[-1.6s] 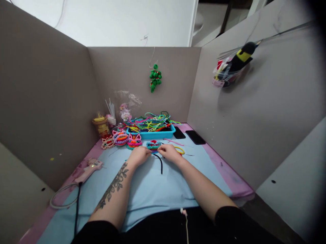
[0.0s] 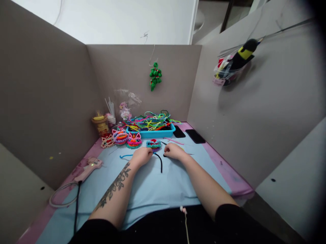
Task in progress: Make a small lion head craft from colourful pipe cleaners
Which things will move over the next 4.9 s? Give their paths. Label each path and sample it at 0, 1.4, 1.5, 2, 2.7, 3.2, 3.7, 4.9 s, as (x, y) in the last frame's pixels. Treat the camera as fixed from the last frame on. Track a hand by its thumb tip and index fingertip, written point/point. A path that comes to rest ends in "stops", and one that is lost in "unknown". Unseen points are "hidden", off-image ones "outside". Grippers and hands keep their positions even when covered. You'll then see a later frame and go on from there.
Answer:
blue pipe cleaner: (126, 156) (155, 146) (155, 146) (156, 146) (155, 145) (155, 144) (155, 145) (152, 155)
small black pipe cleaner piece: (165, 155) (157, 147) (157, 147) (158, 147) (157, 146) hidden hidden (157, 145)
left hand: (158, 155)/(159, 158) (162, 151)/(164, 151) (162, 151)/(164, 150) (163, 152)/(165, 151) (161, 149)/(162, 151) (160, 148)/(162, 149) (162, 151)/(163, 151) (163, 146)/(163, 149)
right hand: (173, 157)/(173, 156) (166, 151)/(164, 148) (166, 151)/(164, 148) (166, 151)/(164, 149) (167, 149)/(163, 147) (166, 149)/(163, 145) (166, 149)/(163, 150) (165, 146)/(166, 148)

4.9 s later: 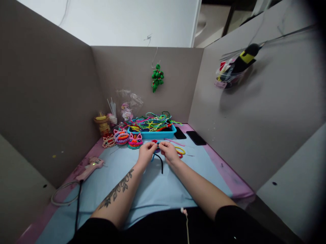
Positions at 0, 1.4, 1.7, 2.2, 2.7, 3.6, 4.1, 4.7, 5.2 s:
blue pipe cleaner: (153, 156) (157, 147) (157, 147) (156, 155) (157, 149) (158, 144) (158, 142) (155, 137) (156, 140)
small black pipe cleaner piece: (158, 146) (160, 146) (160, 146) (160, 145) (160, 144) (159, 143) (160, 141) (157, 136) (158, 138)
left hand: (165, 147)/(164, 150) (163, 150)/(165, 151) (165, 151)/(164, 152) (167, 149)/(166, 150) (167, 149)/(166, 151) (165, 149)/(165, 149) (164, 145)/(164, 145) (161, 140)/(161, 140) (163, 143)/(163, 144)
right hand: (166, 147)/(167, 148) (169, 149)/(169, 151) (169, 148)/(170, 149) (169, 146)/(170, 148) (168, 146)/(169, 147) (167, 146)/(169, 147) (169, 144)/(170, 145) (165, 139)/(166, 140) (165, 141)/(167, 141)

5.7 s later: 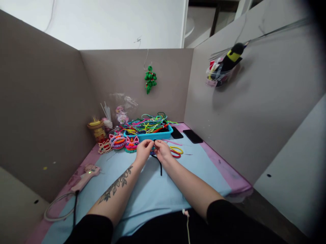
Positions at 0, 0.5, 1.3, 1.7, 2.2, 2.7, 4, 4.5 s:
left hand: (161, 144)/(160, 145) (159, 145)/(158, 147) (161, 148)/(160, 152) (159, 146)/(157, 149) (159, 145)/(158, 148) (160, 148)/(160, 151) stops

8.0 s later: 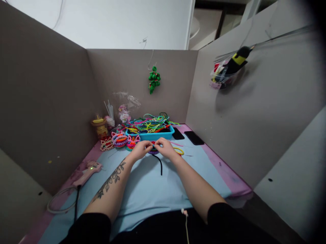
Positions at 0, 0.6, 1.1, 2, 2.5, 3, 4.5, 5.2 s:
right hand: (164, 147)/(163, 149) (161, 149)/(161, 148) (162, 148)/(158, 143) (162, 148)/(158, 146) (163, 148)/(161, 145) (164, 147)/(163, 149) (162, 152)/(163, 153) (163, 148)/(162, 149)

